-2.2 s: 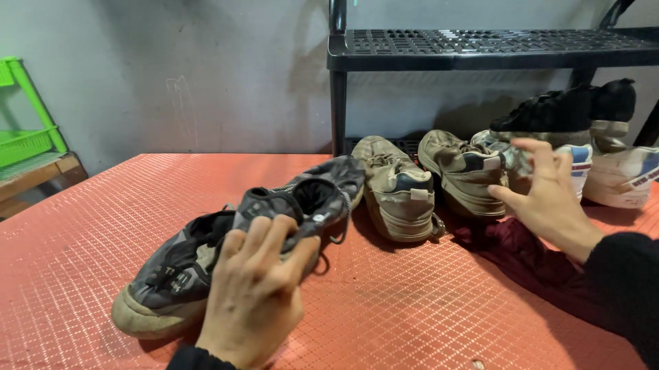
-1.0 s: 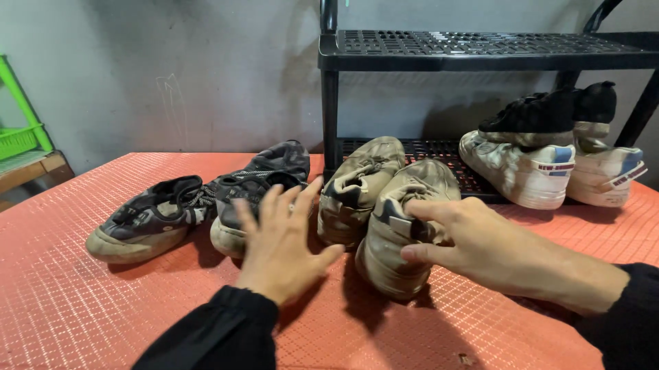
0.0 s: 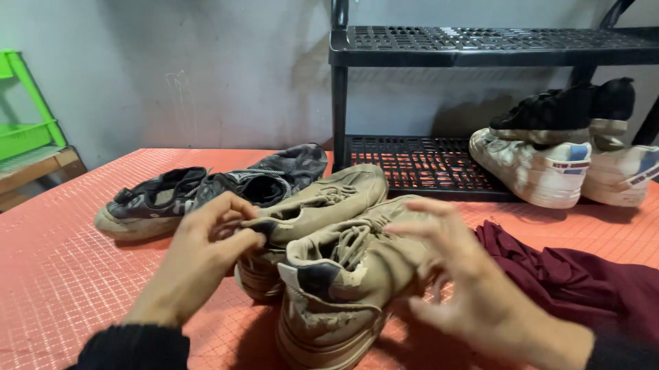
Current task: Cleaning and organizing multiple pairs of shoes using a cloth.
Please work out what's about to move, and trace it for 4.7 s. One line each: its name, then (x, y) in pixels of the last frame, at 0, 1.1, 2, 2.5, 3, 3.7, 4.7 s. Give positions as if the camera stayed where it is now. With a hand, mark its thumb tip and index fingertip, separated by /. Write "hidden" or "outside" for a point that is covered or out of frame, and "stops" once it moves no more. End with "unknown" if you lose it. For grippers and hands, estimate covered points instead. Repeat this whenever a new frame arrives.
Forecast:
grey camouflage sneaker: (263, 183) (212, 175) (208, 165) stops
grey camouflage sneaker: (150, 205) (120, 181) (115, 174) stops
beige sneaker: (312, 211) (248, 196) (246, 182) stops
beige sneaker: (350, 275) (254, 263) (258, 245) stops
pair of black sneakers: (566, 113) (566, 113) (566, 113) (566, 113) (570, 112) (472, 163) (415, 246)
left hand: (262, 241)/(252, 231) (210, 303)/(177, 242) (274, 262)/(262, 199) (359, 276)/(350, 251) (356, 277)/(348, 252) (352, 266)/(342, 243) (394, 276)/(367, 215)
right hand: (409, 303)/(388, 233) (418, 271)/(408, 227) (590, 147)/(594, 136) (578, 137)/(601, 94) (578, 118)/(596, 108) (484, 204)/(490, 169) (575, 184)/(566, 155)

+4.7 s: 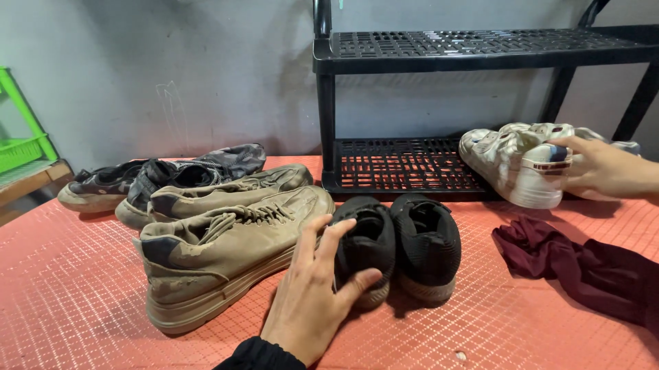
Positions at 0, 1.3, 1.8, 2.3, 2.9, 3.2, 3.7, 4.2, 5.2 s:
pair of black sneakers: (396, 247) (380, 239) stops
white sneaker with blue heel tab: (518, 166) (504, 238) (504, 229) (520, 244) (511, 256) (517, 261) (513, 252) (513, 244) (550, 228)
maroon cloth: (579, 267) (585, 324) (606, 336) (611, 181) (578, 228) (573, 234) (574, 238) (603, 252) (496, 298)
left hand: (381, 277)/(353, 218) (447, 291)/(440, 272) (498, 297)/(511, 216) (520, 293)/(484, 248) (507, 331)/(498, 234) (507, 332)/(501, 243) (506, 331)/(497, 234) (530, 316)/(480, 249) (492, 305)/(457, 220)
right hand: (560, 178)/(550, 150) (592, 313)/(554, 277) (564, 303)/(529, 286) (599, 167)/(583, 144) (529, 193)/(517, 185) (546, 221)/(496, 205) (582, 236)/(587, 235) (598, 178)/(568, 178) (465, 239)/(447, 200)

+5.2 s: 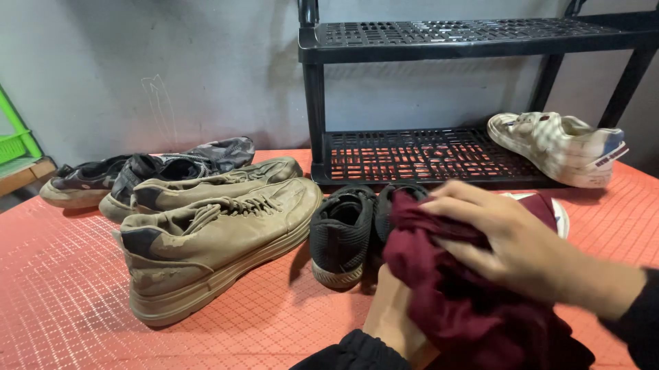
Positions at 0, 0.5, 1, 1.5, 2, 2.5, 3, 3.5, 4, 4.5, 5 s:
white sneaker with blue heel tab: (535, 218) (481, 248) (498, 250) (482, 255) (460, 143) (357, 150) (356, 152) (354, 152) (340, 152) stops
white sneaker with blue heel tab: (556, 147) (556, 147) (556, 147) (556, 147) (556, 147) (556, 147) (556, 147) (556, 147) (556, 147) (543, 148) (479, 204)
maroon cloth: (479, 288) (545, 248) (618, 257) (568, 248) stops
left hand: (479, 296)/(444, 213) (482, 289)/(462, 207) (497, 306)/(449, 218) (478, 303)/(447, 230) (468, 309)/(456, 287) (462, 318)/(451, 294) (456, 320)/(448, 293) (457, 320)/(447, 295) (460, 318)/(450, 292) (455, 308)/(441, 288) (455, 304)/(439, 263)
right hand: (453, 231)/(434, 192) (544, 184)/(557, 174) (619, 195)/(612, 195) (494, 291)/(477, 258) (488, 154)/(481, 128) (397, 153)/(383, 131) (395, 154)/(399, 137) (387, 160)/(390, 138) (405, 155)/(402, 134) (557, 144)/(558, 130) (510, 205)/(505, 180)

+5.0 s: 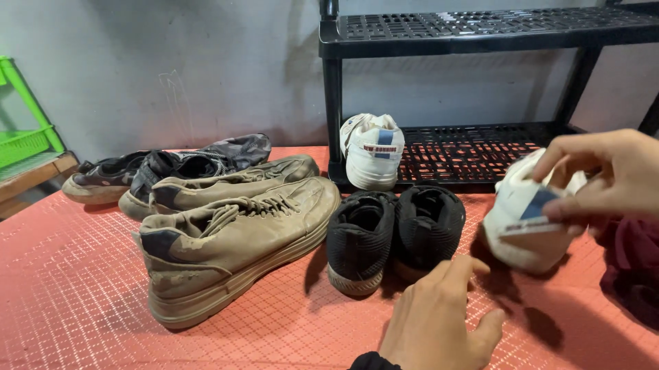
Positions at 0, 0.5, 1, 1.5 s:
white sneaker with blue heel tab: (533, 213) (541, 267) (539, 265) (530, 261)
maroon cloth: (632, 265) (641, 263) (604, 236) (584, 230)
left hand: (501, 319)/(481, 273) (522, 338)/(490, 234) (537, 347)/(512, 222) (522, 344)/(496, 221)
right hand: (553, 211)/(548, 183) (614, 176)/(599, 166) (544, 192)/(532, 173) (581, 208)/(569, 197)

